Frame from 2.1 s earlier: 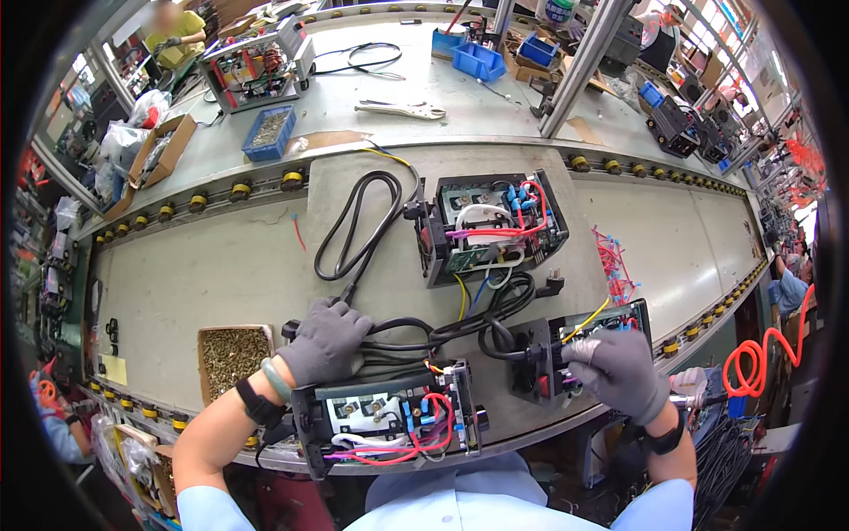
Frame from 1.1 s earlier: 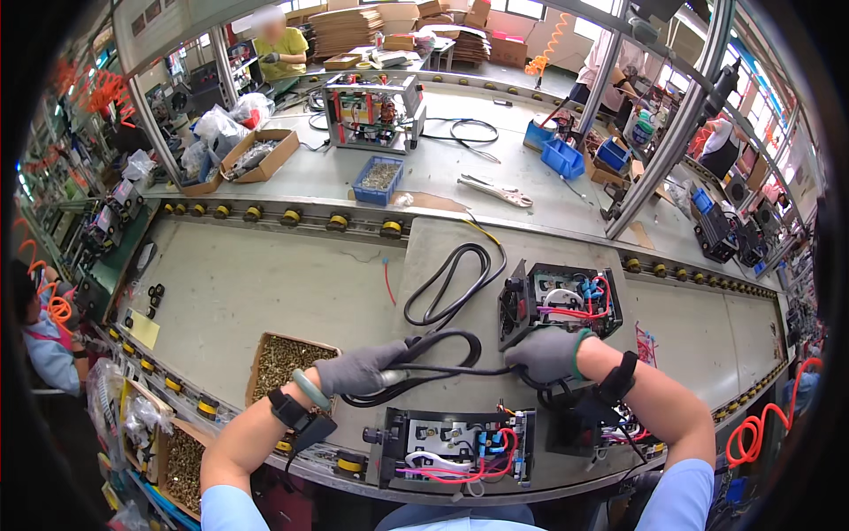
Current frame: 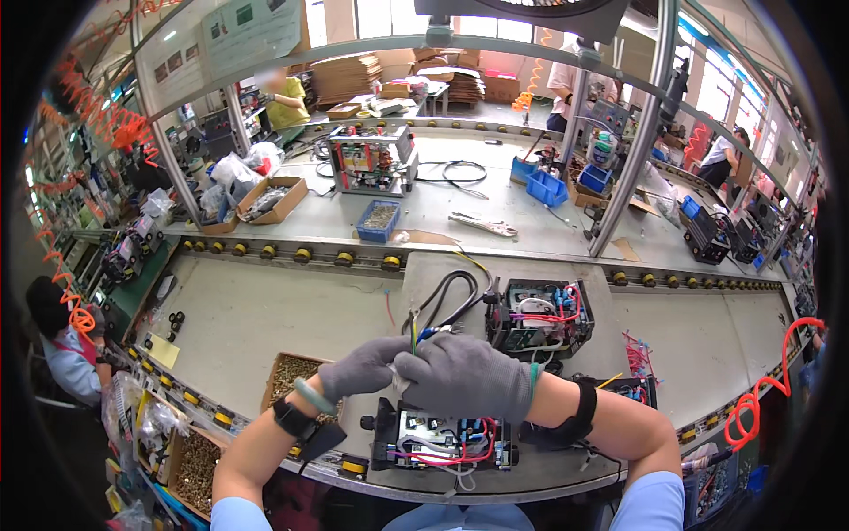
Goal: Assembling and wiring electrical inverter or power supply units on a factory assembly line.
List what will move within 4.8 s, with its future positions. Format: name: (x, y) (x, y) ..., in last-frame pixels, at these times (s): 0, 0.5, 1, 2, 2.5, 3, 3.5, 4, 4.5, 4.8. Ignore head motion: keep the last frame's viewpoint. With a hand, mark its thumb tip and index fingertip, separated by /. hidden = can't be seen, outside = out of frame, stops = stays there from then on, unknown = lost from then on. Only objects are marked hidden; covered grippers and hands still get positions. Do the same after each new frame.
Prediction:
black power cord with plug: (417, 342) (412, 362) (414, 358) (411, 360) (427, 374) (428, 374) (425, 364) (425, 367) (422, 372) (430, 374)
left hand: (415, 371)/(434, 352) (375, 341)/(395, 339) (396, 340)/(408, 341) (392, 328)/(404, 335) (406, 333)/(419, 340) (408, 325)/(418, 333) (413, 326)/(422, 329) (410, 323)/(419, 338) stops
right hand: (410, 384)/(409, 373) (433, 324)/(427, 303) (407, 303)/(406, 312) (406, 320)/(403, 322) (423, 312)/(418, 307) (429, 311)/(423, 313) (424, 314)/(419, 320) (428, 310)/(425, 317) (417, 315)/(407, 313) (418, 306)/(415, 309)

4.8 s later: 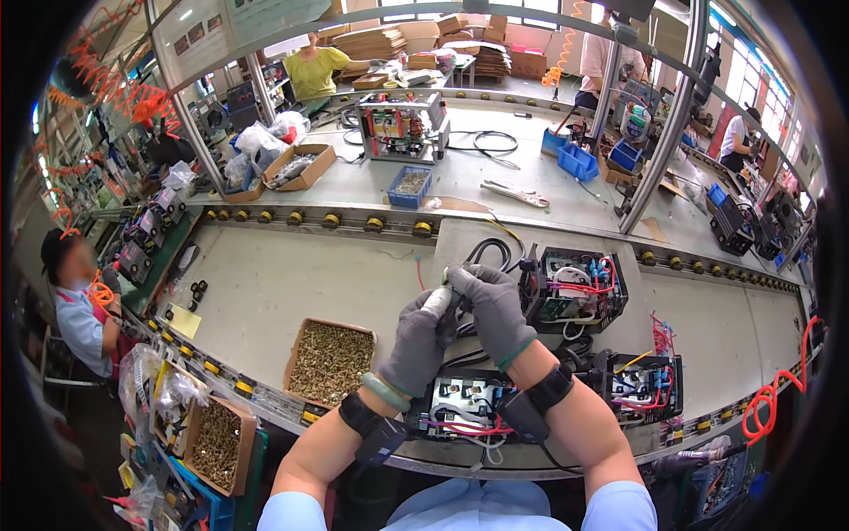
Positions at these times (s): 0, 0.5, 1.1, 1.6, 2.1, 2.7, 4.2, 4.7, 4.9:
left hand: (443, 292)/(454, 302) (447, 292)/(456, 298) (449, 299)/(459, 306) (424, 284)/(451, 289) (451, 304)/(455, 317) (461, 286)/(476, 299) (445, 294)/(455, 304) (446, 297)/(460, 307) (440, 309)/(457, 320)
right hand: (453, 272)/(449, 275) (450, 274)/(447, 281) (465, 257)/(463, 271) (443, 322)/(447, 322) (475, 274)/(472, 286) (539, 232)/(527, 239) (455, 270)/(447, 278) (460, 267)/(456, 278) (492, 245)/(489, 256)

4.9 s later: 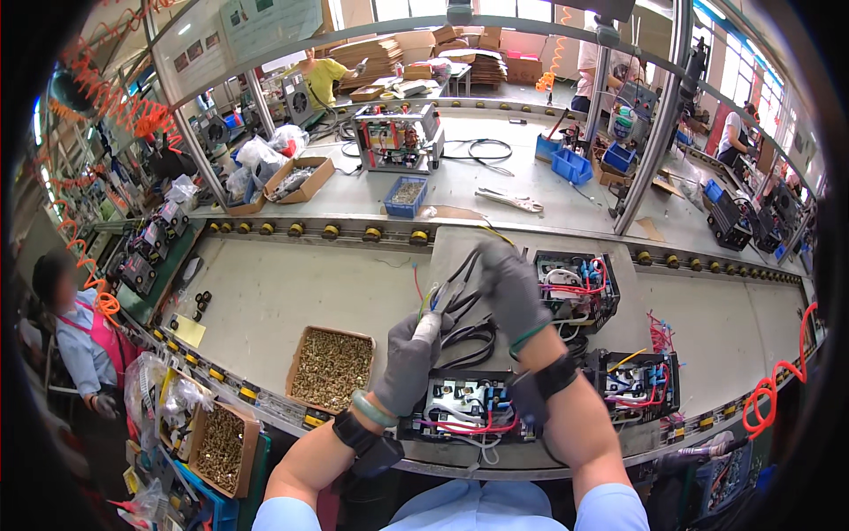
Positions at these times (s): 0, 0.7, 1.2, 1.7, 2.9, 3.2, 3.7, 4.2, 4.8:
black power cord with plug: (462, 342) (455, 340) (455, 343) (452, 343) (462, 341) (459, 348) (437, 339) (408, 356) (405, 346)
left hand: (429, 311)/(446, 322) (433, 308)/(443, 314) (432, 316)/(441, 323) (436, 317)/(441, 324) (453, 305)/(462, 305) (444, 315)/(450, 313) (419, 312)/(429, 314) (419, 330)/(435, 333) (407, 317)/(425, 323)
right hand: (477, 248)/(475, 259) (450, 287)/(446, 289) (447, 298)/(435, 296) (436, 284)/(441, 296) (462, 296)/(457, 293) (455, 308)/(453, 299) (441, 309)/(430, 301) (425, 327)/(414, 314) (429, 322)/(420, 309)

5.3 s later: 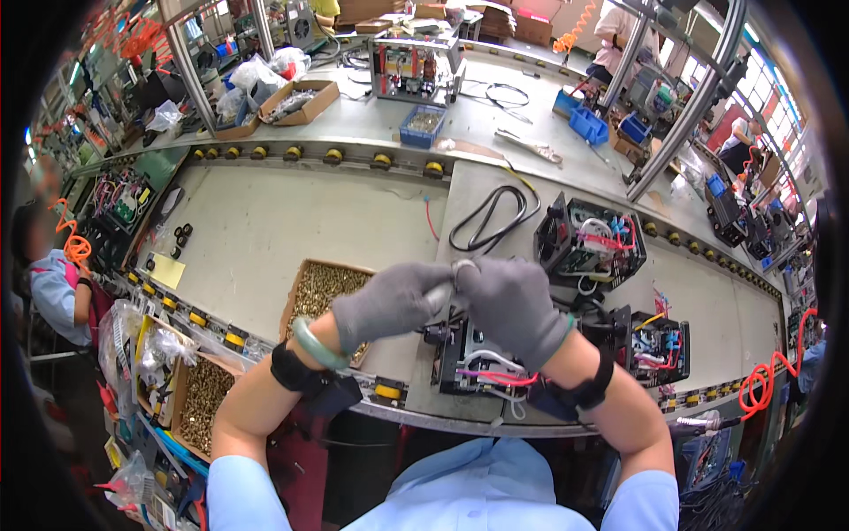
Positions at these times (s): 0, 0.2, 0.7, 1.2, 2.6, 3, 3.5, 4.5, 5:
black power cord with plug: (444, 316) (461, 284) (458, 293) (453, 295) (451, 294) (450, 295) (449, 293) (461, 282) (448, 287)
open black inverter unit: (497, 358) (497, 358) (513, 352) (514, 355) (517, 357) (518, 355) (519, 356) (510, 354) (507, 349)
left hand: (448, 292)/(462, 287) (407, 325)/(415, 319) (410, 338)/(415, 333) (415, 348)/(422, 339) (416, 341)/(425, 337) (416, 342)/(421, 348) (419, 348)/(428, 338) (427, 301)/(433, 288) (398, 333)/(404, 326)
right hand: (468, 291)/(472, 279) (474, 379)/(470, 331) (498, 391)/(482, 357) (495, 396)/(480, 359) (495, 396)/(482, 363) (496, 392)/(479, 364) (498, 391)/(479, 364) (467, 346)/(466, 322) (469, 344)/(467, 329)

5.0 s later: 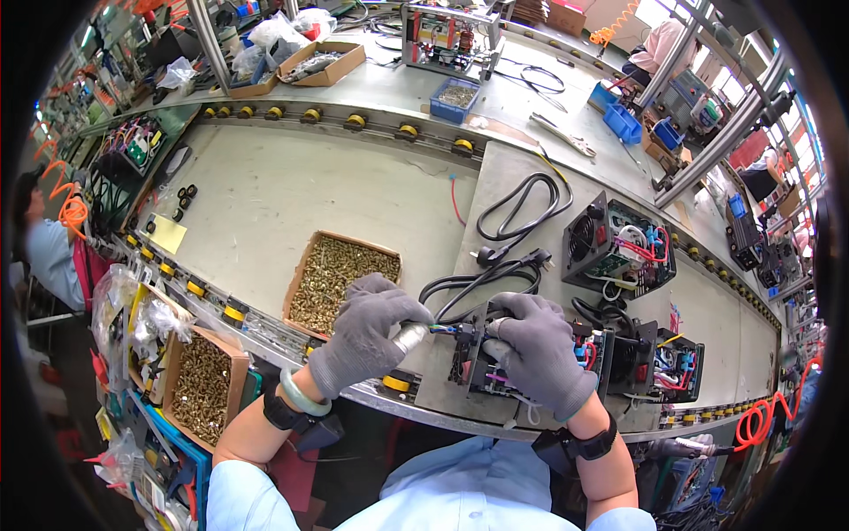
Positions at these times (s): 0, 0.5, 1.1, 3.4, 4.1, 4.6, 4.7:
black power cord with plug: (478, 283) (485, 278) (487, 279) (491, 288) (498, 284) (520, 277) (520, 277)
left hand: (418, 328)/(426, 321) (443, 335)/(448, 327) (467, 336)/(463, 323) (447, 337)/(461, 318) (461, 333)/(472, 312) (503, 320)/(508, 310) (501, 319)/(509, 309)
right hand: (493, 347)/(493, 330) (491, 347)/(491, 331) (487, 349)/(492, 333) (584, 344)/(577, 360) (568, 323)/(562, 323) (523, 312)/(526, 307) (526, 307)/(527, 304)

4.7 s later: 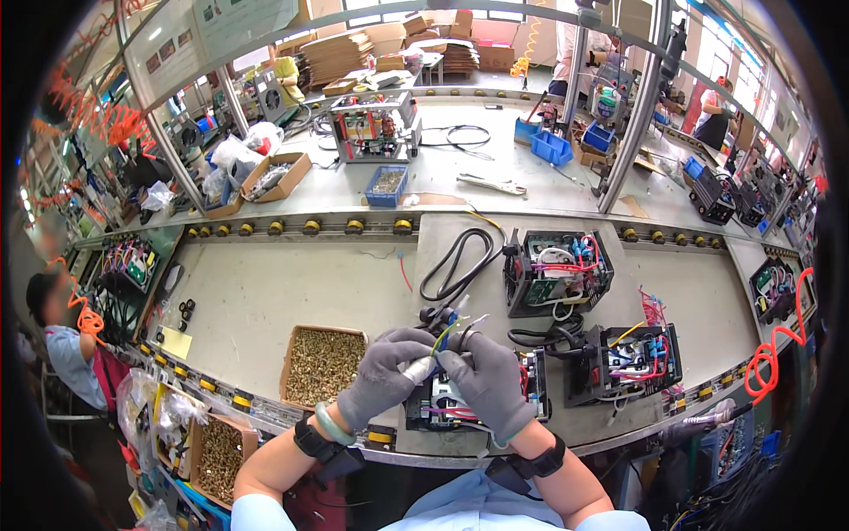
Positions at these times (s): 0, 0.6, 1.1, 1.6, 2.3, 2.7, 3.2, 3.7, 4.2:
black power cord with plug: (439, 328) (410, 353) (428, 326) (404, 364) (414, 363) (422, 332) (416, 336) (402, 351) (406, 349)
left hand: (433, 365)/(439, 356) (424, 325)/(434, 311) (421, 332)/(419, 332) (408, 343)/(421, 331) (410, 336)/(429, 328) (429, 339)/(438, 340) (420, 347)/(427, 347) (415, 412)/(397, 412) (412, 408)/(409, 407)
right hand: (448, 351)/(453, 348) (445, 342)/(436, 352) (433, 353)/(425, 343) (431, 341)/(419, 337) (431, 351)/(418, 351) (425, 359)/(423, 358) (427, 365)/(419, 362) (444, 382)/(446, 376) (464, 397)/(452, 391)

